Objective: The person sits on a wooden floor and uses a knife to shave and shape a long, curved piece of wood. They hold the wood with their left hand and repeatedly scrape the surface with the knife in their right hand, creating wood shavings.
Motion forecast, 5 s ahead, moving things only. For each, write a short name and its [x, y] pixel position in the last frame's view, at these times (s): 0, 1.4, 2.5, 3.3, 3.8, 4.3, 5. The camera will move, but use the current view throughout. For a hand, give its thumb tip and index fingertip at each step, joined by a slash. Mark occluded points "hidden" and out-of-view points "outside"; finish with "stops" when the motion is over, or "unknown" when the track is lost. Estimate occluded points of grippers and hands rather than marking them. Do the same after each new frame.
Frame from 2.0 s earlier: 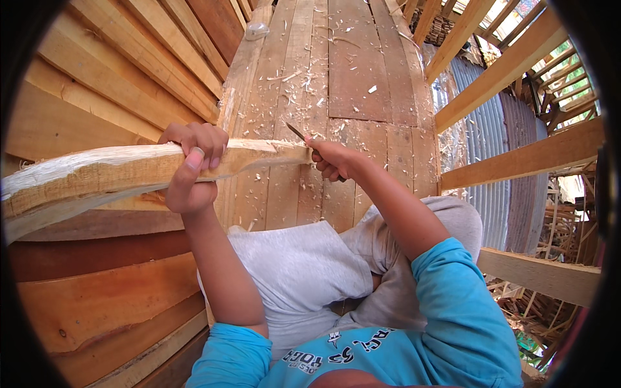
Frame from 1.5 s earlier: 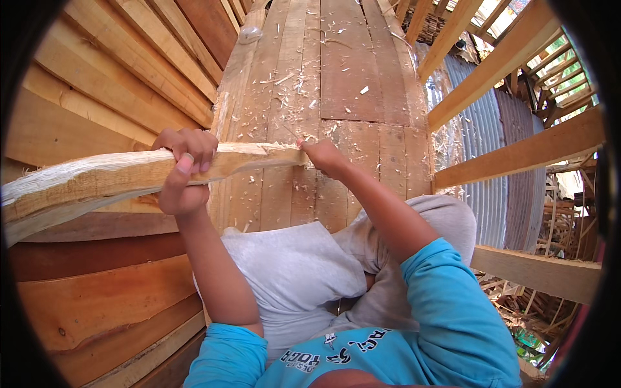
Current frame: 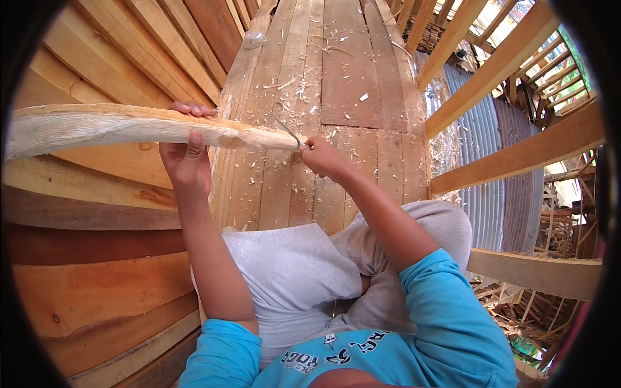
long curved piece of wood: [160, 126] [156, 148] [149, 156] [147, 160] [155, 156] [157, 168] [164, 158]
carving knife: [296, 139] [286, 139] [271, 148] [258, 157] [291, 162] [252, 162] [257, 158]
left hand: [197, 127]/[186, 108] [182, 120]/[180, 127] [163, 135]/[164, 139] [155, 134]/[160, 141] [169, 131]/[168, 140] [163, 136]/[163, 140] [177, 133]/[169, 140]
right hand: [302, 147]/[303, 154] [297, 154]/[301, 155] [276, 168]/[279, 171] [276, 166]/[279, 186] [293, 167]/[299, 179] [277, 161]/[280, 183] [279, 162]/[282, 181]

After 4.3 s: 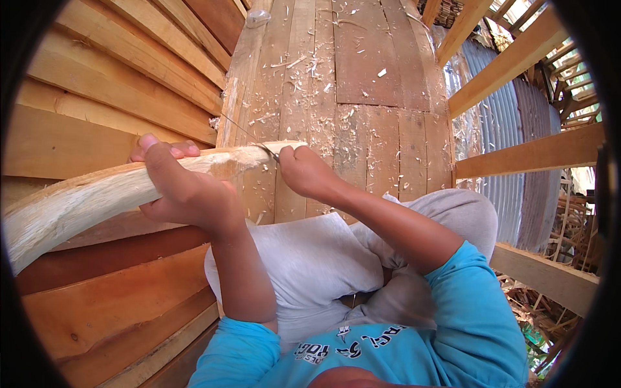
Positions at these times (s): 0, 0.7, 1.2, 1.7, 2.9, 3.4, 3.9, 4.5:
long curved piece of wood: [150, 178] [156, 168] [170, 158] [162, 167] stops
carving knife: [264, 148] [269, 145] [305, 147] [281, 150] [293, 148] [292, 146] [304, 140] [296, 133]
left hand: [152, 142]/[154, 145] [166, 137]/[159, 146] [157, 136]/[155, 146] [141, 140]/[149, 152] [140, 143]/[147, 155] [137, 144]/[145, 156] [135, 142]/[143, 155] [134, 144]/[141, 153]
right hand: [291, 146]/[296, 169] [294, 148]/[298, 167] [306, 156]/[312, 166] [294, 151]/[302, 169] [303, 154]/[310, 160] [300, 146]/[318, 163] [309, 140]/[316, 158] [303, 140]/[322, 163]

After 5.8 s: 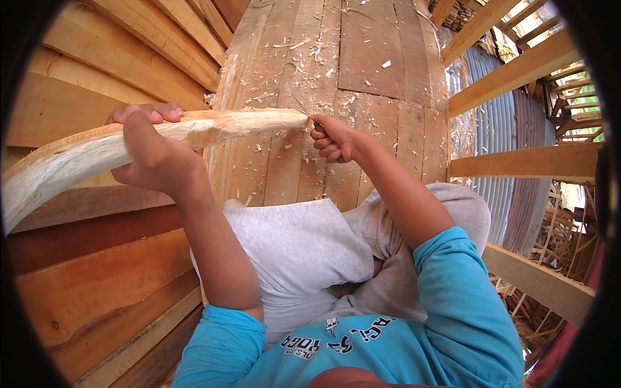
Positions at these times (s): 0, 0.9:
long curved piece of wood: [160, 133] [146, 145]
left hand: [142, 109]/[143, 119] [105, 130]/[104, 134]

